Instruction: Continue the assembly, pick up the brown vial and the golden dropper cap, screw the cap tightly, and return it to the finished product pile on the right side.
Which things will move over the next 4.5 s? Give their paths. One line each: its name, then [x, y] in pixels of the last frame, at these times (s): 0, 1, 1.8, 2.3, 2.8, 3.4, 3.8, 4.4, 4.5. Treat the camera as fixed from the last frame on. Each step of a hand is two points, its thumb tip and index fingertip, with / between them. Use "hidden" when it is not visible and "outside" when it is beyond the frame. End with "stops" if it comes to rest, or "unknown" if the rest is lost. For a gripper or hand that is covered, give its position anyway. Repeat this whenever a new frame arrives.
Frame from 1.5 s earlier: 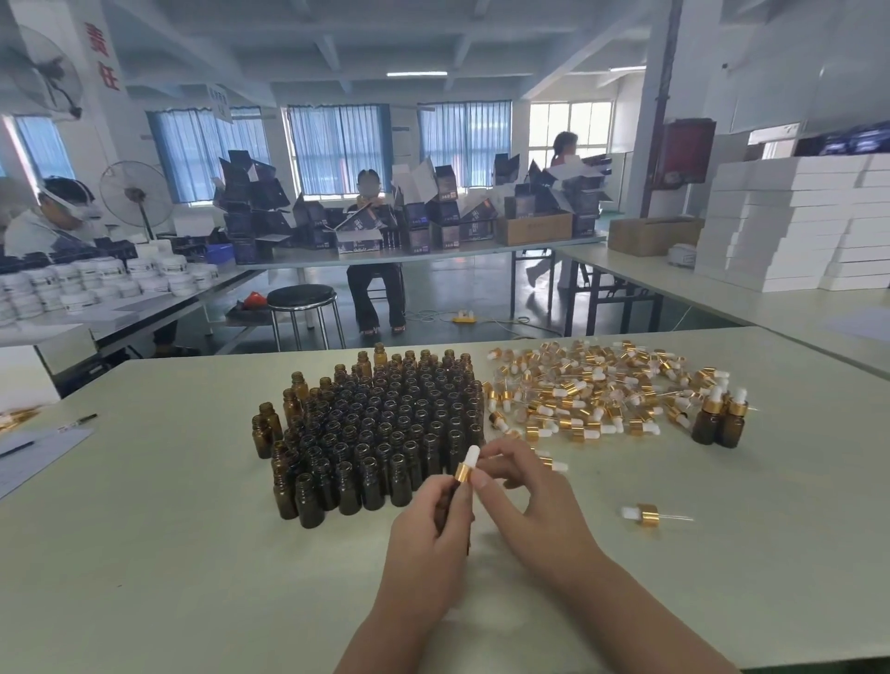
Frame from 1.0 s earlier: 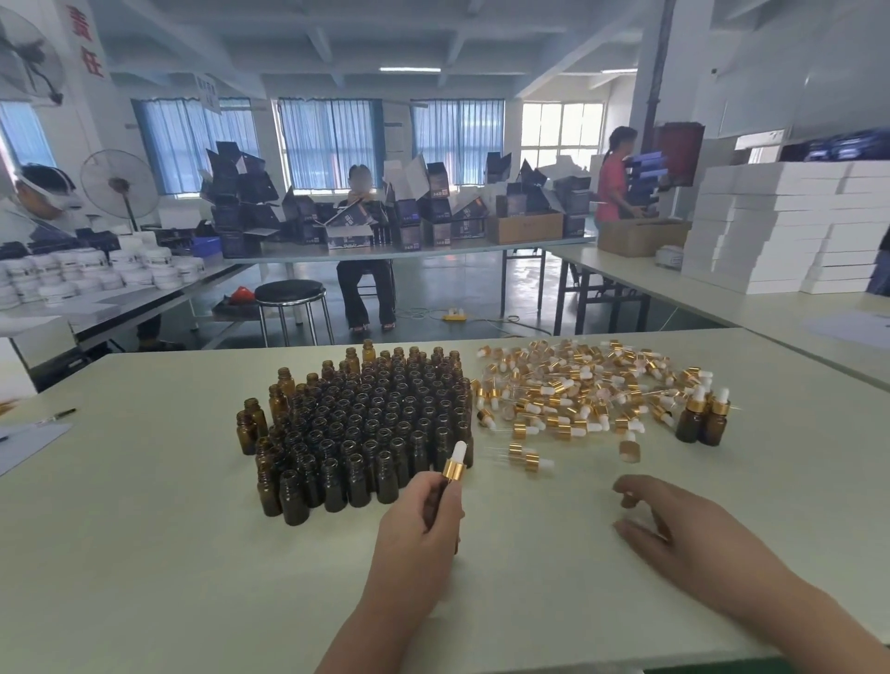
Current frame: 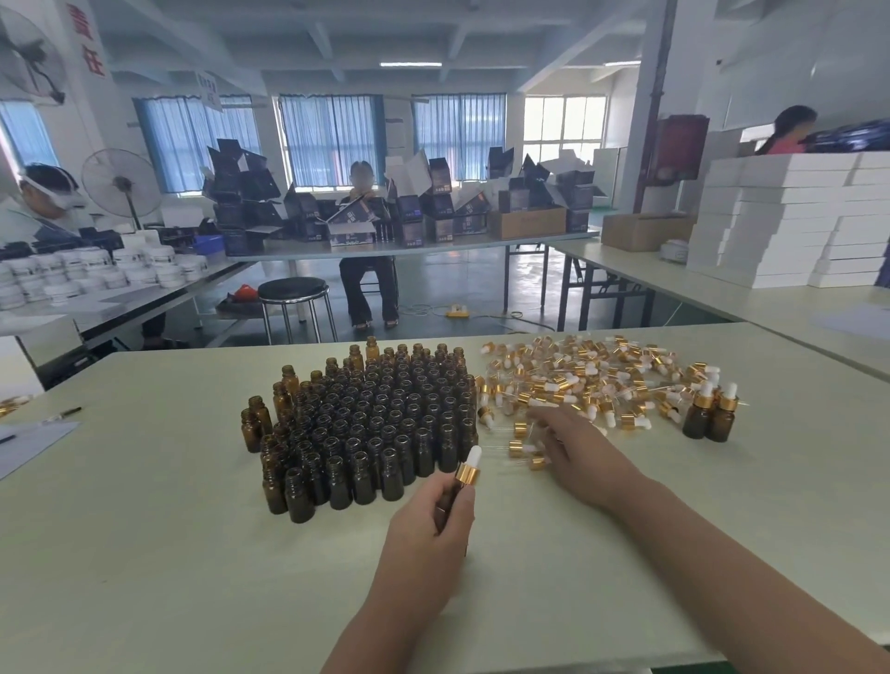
brown glass vial: [448, 506] [455, 514] [460, 521] [461, 522] [462, 522] [650, 454] [720, 434] [705, 433] [705, 433]
golden dropper cap: [469, 470] [485, 497] [491, 509] [492, 510] [493, 511] [668, 426] [727, 406] [713, 400] [713, 401]
left hand: [471, 487]/[482, 497] [493, 513]/[478, 501] [506, 527]/[489, 519] [508, 528]/[489, 514] [504, 525]/[487, 512] [474, 492]/[477, 521] [472, 490]/[478, 520] [473, 496]/[478, 501] [470, 494]/[471, 478]
right hand: [545, 432]/[526, 409] [496, 486]/[490, 483] [497, 489]/[502, 506] [508, 469]/[515, 515] [502, 489]/[501, 506] [679, 403]/[673, 408] [732, 388]/[724, 391] [709, 379]/[706, 365] [663, 389]/[658, 373]

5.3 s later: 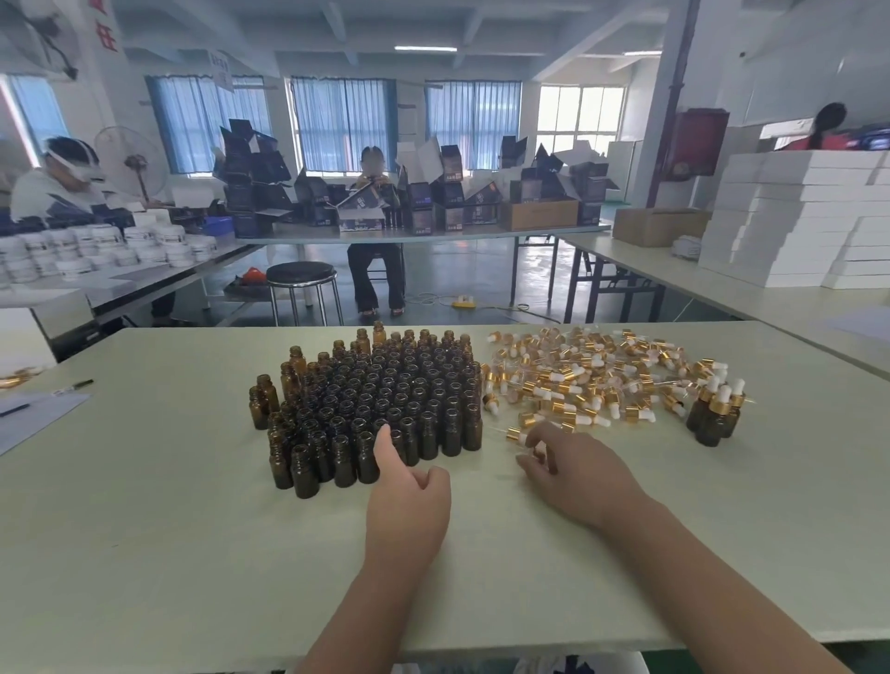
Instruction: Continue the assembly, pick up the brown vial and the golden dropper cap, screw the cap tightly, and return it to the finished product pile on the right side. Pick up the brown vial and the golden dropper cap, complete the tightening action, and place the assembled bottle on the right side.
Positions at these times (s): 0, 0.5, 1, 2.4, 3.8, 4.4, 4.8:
brown glass vial: [395, 446] [410, 457] [417, 467] [461, 499] stops
golden dropper cap: [538, 447] [535, 440] [536, 432] [502, 479] [492, 484] stops
left hand: [431, 466]/[379, 414] [427, 468]/[394, 433] [437, 462]/[412, 439] [491, 502]/[477, 457] [487, 502]/[485, 479] [490, 503]/[489, 482] [493, 506]/[493, 489]
right hand: [517, 451]/[525, 443] [518, 440]/[536, 449] [518, 431]/[509, 420] [499, 453]/[492, 468] [499, 461]/[504, 484] [495, 465]/[509, 495] [494, 463]/[508, 492]

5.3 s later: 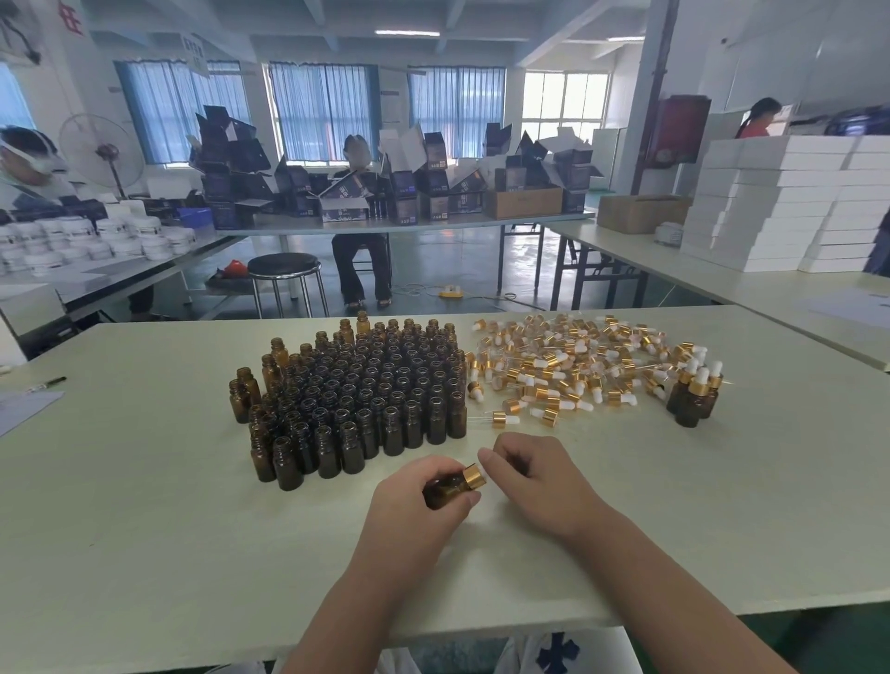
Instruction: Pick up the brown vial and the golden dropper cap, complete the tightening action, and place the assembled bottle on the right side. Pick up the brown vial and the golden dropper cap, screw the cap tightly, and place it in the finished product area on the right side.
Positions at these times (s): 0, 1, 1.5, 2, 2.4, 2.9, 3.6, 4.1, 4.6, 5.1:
brown glass vial: [445, 489] [691, 422] [708, 418] stops
golden dropper cap: [476, 475] [707, 395] [717, 394] stops
brown glass vial: [352, 449] [352, 449] [352, 449] [352, 449] [352, 449] [350, 442] [350, 446] [374, 454] [421, 474] [429, 478]
golden dropper cap: [548, 416] [548, 416] [548, 416] [548, 416] [548, 416] [548, 416] [550, 425] [577, 389] [566, 390] [474, 422]
left hand: [477, 493]/[476, 476] [456, 468]/[468, 488] [454, 480]/[468, 492] [454, 481]/[471, 490] [449, 473]/[451, 448] [397, 460]/[326, 408] [387, 463]/[333, 412] [390, 451]/[373, 432] [428, 447]/[433, 459] [460, 465]/[462, 451]
right hand: [478, 448]/[494, 475] [707, 375]/[716, 388] [729, 381]/[724, 382] [729, 379]/[726, 374] [629, 385]/[624, 376] [554, 420]/[552, 401] [545, 425]/[549, 403] [579, 388]/[572, 370] [563, 389]/[559, 382] [469, 422]/[459, 417]

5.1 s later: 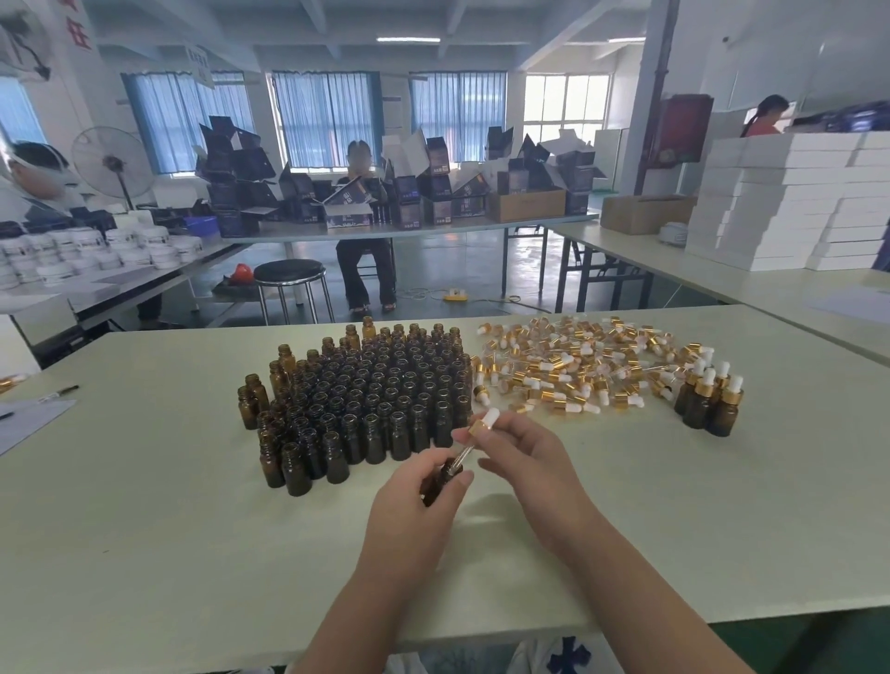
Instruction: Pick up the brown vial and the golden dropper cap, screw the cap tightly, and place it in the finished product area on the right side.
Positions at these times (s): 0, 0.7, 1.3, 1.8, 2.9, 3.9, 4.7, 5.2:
brown glass vial: [437, 482] [447, 484] [440, 486] [440, 487] [444, 490] [447, 494] [510, 477] [709, 432]
golden dropper cap: [481, 427] [464, 460] [465, 467] [465, 468] [469, 473] [473, 479] [528, 453] [718, 406]
left hand: [467, 470]/[470, 455] [478, 480]/[465, 454] [475, 483]/[463, 471] [476, 486]/[464, 471] [483, 489]/[472, 477] [490, 493]/[474, 483] [456, 457]/[458, 457] [449, 466]/[460, 467]
right hand: [476, 426]/[466, 421] [471, 441]/[453, 451] [471, 446]/[469, 454] [472, 451]/[464, 454] [479, 445]/[484, 472] [480, 452]/[493, 485] [533, 432]/[531, 443] [721, 393]/[716, 393]

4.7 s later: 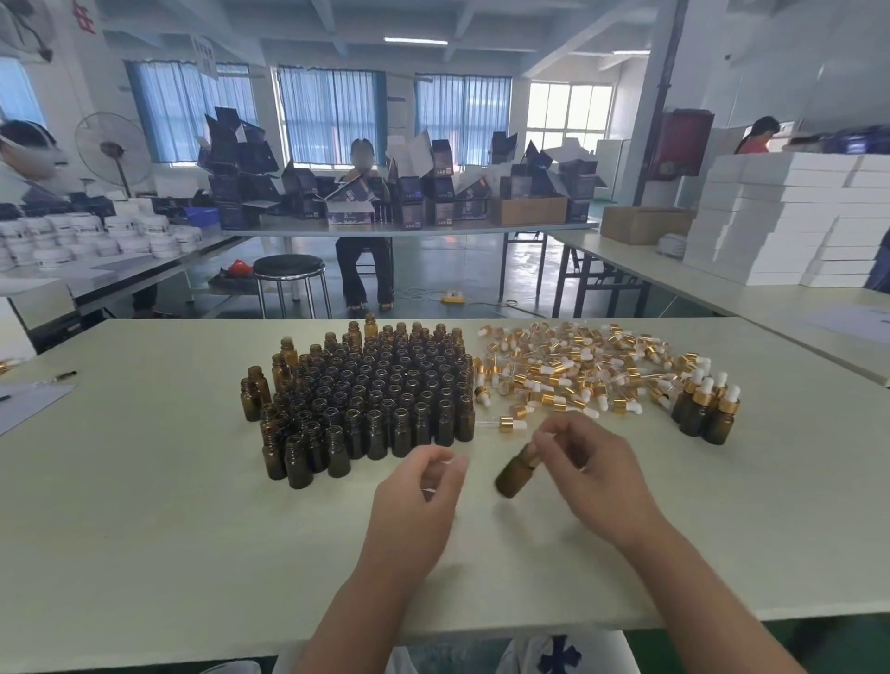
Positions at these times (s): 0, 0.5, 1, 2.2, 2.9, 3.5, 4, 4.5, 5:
brown glass vial: [513, 477] [706, 440] [697, 431] stops
golden dropper cap: [533, 453] [716, 415] [707, 402] stops
brown glass vial: [250, 402] [250, 402] [250, 402] [242, 395] [227, 399] [180, 383] [434, 462] [420, 481] [418, 477]
golden dropper cap: [509, 425] [509, 425] [509, 425] [504, 413] [521, 383] [536, 389] [490, 444] [481, 458] [473, 436]
left hand: [459, 455]/[462, 455] [451, 465]/[463, 465] [309, 407]/[326, 397] [266, 389]/[253, 409] [250, 387]/[245, 405] [204, 357]/[204, 366] [458, 453]/[454, 449] [446, 467]/[445, 483] [443, 462]/[439, 481]
right hand: [537, 433]/[534, 444] [719, 402]/[714, 402] [711, 390]/[710, 374] [494, 416]/[493, 416] [515, 384]/[513, 381] [515, 385]/[508, 374] [460, 437]/[445, 425] [442, 467]/[438, 445] [476, 427]/[468, 442]

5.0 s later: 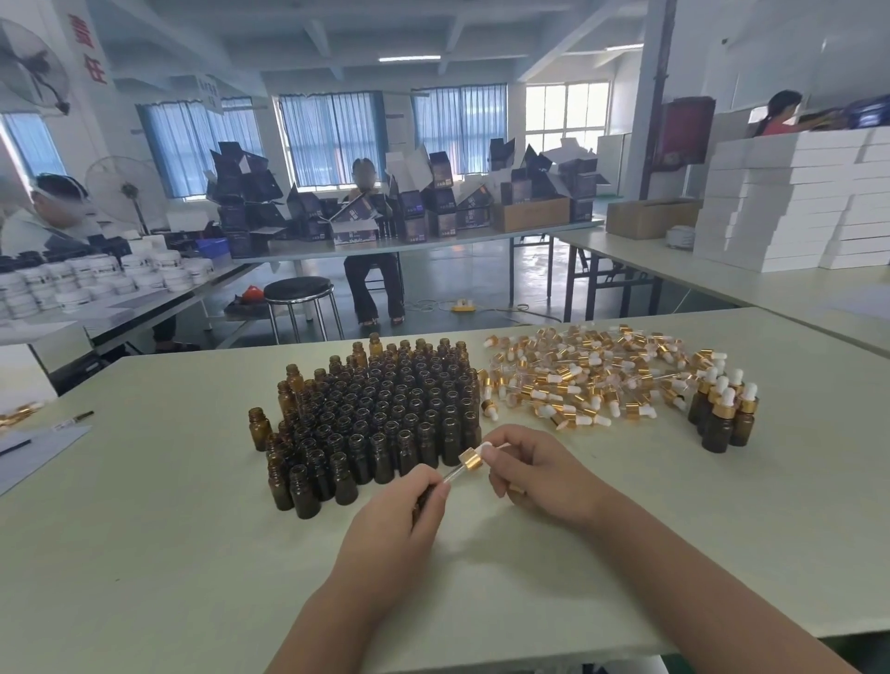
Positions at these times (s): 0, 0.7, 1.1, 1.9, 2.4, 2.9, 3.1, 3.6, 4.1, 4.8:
brown glass vial: [423, 502] [433, 512] [433, 513] [434, 516] [434, 516] [440, 514] [530, 493] [753, 450] [737, 443] [746, 443]
golden dropper cap: [473, 457] [455, 497] [455, 496] [455, 500] [455, 502] [466, 491] [545, 462] [761, 423] [746, 416] [755, 416]
left hand: [447, 484]/[445, 504] [472, 511]/[456, 504] [468, 509]/[457, 505] [463, 514]/[456, 508] [464, 513]/[457, 502] [473, 514]/[452, 500] [468, 508]/[452, 487] [458, 512]/[459, 519] [454, 517]/[458, 528] [234, 392]/[226, 384]
right hand: [479, 445]/[473, 461] [459, 476]/[476, 495] [465, 481]/[470, 484] [464, 478]/[472, 486] [462, 478]/[468, 496] [476, 468]/[473, 474] [552, 444]/[543, 445] [758, 406]/[762, 412] [751, 402]/[746, 404] [771, 399]/[782, 386]

